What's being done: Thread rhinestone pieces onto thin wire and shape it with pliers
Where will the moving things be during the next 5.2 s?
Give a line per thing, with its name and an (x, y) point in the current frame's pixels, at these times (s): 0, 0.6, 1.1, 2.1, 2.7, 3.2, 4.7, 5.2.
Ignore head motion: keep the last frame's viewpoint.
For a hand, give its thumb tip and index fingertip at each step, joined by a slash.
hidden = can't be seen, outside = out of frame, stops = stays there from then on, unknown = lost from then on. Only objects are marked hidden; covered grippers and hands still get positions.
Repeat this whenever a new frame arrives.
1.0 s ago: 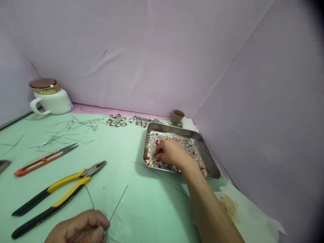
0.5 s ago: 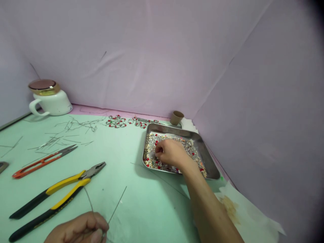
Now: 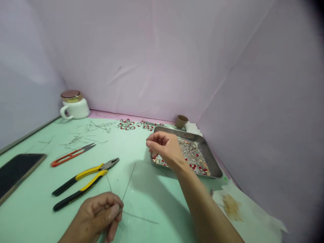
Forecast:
thin silver wire: (122, 202) outside outside outside outside outside outside outside
small rhinestone piece: (147, 142) (143, 200) (140, 202) (148, 205) (148, 205) (148, 203) (148, 202) (146, 206)
left hand: (122, 204)/(121, 215) outside outside outside outside outside outside outside
right hand: (149, 143)/(148, 143) (146, 205)/(147, 191) (144, 208)/(146, 194) (149, 209)/(152, 198) (150, 205)/(151, 197) (150, 205)/(150, 197) (152, 202)/(152, 196) (151, 205)/(152, 197)

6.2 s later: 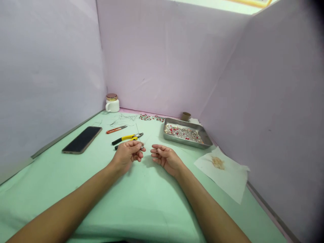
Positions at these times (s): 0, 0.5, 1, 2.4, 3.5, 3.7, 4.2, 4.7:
thin silver wire: (143, 144) (146, 148) (147, 146) (155, 152) (149, 162) (150, 164) (151, 153) (151, 151)
small rhinestone piece: (153, 148) (147, 149) (148, 148) hidden hidden hidden (150, 157) (151, 153)
left hand: (143, 145)/(143, 146) (149, 149)/(148, 151) (146, 147)/(146, 150) (153, 150)/(152, 151) (151, 160)/(149, 163) (152, 160)/(153, 161) (151, 156)/(154, 154) (151, 151)/(149, 152)
right hand: (157, 150)/(155, 146) (146, 150)/(147, 147) (150, 150)/(149, 148) (146, 164)/(147, 165) (146, 173)/(144, 175) (145, 172)/(142, 172) (150, 158)/(149, 160) (150, 154)/(151, 156)

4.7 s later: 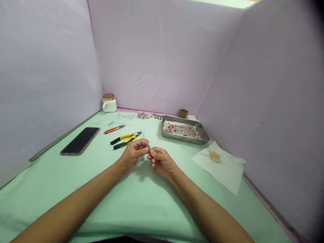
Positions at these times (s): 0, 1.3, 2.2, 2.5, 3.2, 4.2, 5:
left hand: (150, 149)/(148, 150) (144, 147)/(146, 142) (145, 150)/(148, 154) (144, 151)/(147, 155) (144, 153)/(147, 156) (145, 155)/(146, 160) (145, 145)/(145, 149)
right hand: (149, 151)/(150, 154) (148, 150)/(149, 148) (148, 152)/(148, 152) (149, 153)/(148, 153) (151, 154)/(146, 153) (152, 156)/(149, 158) (161, 143)/(161, 138)

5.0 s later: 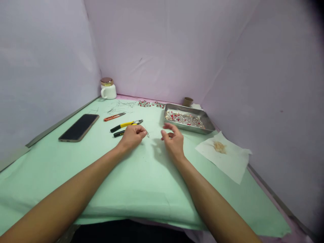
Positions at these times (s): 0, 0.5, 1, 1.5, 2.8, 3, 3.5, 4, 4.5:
thin silver wire: (148, 134) (150, 135) (151, 137) (150, 133) (154, 132) (155, 128) (151, 133) stops
left hand: (146, 133)/(146, 137) (148, 133)/(148, 136) (151, 135)/(149, 139) (151, 131)/(148, 139) (143, 132)/(145, 135) (137, 124)/(139, 126) (152, 136)/(151, 141) (149, 136)/(147, 140) (149, 136)/(150, 138)
right hand: (164, 131)/(164, 125) (150, 139)/(150, 143) (153, 141)/(152, 146) (150, 135)/(150, 133) (157, 134)/(156, 133) (160, 131)/(160, 131) (150, 135)/(156, 136) (151, 138)/(151, 135) (159, 131)/(158, 133)

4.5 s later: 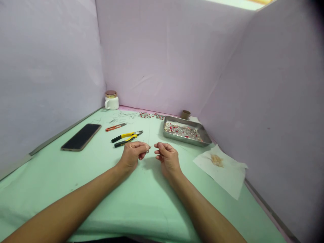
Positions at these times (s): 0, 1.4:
left hand: (149, 148)/(150, 150) (151, 157)/(152, 161)
right hand: (158, 143)/(158, 145) (151, 152)/(151, 153)

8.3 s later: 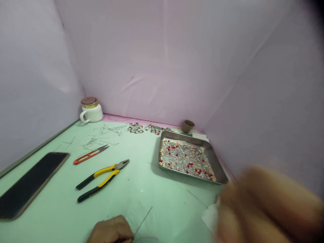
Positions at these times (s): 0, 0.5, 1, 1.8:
thin silver wire: hidden hidden (131, 201) (150, 187)
small rhinestone piece: hidden hidden (129, 213) (148, 190)

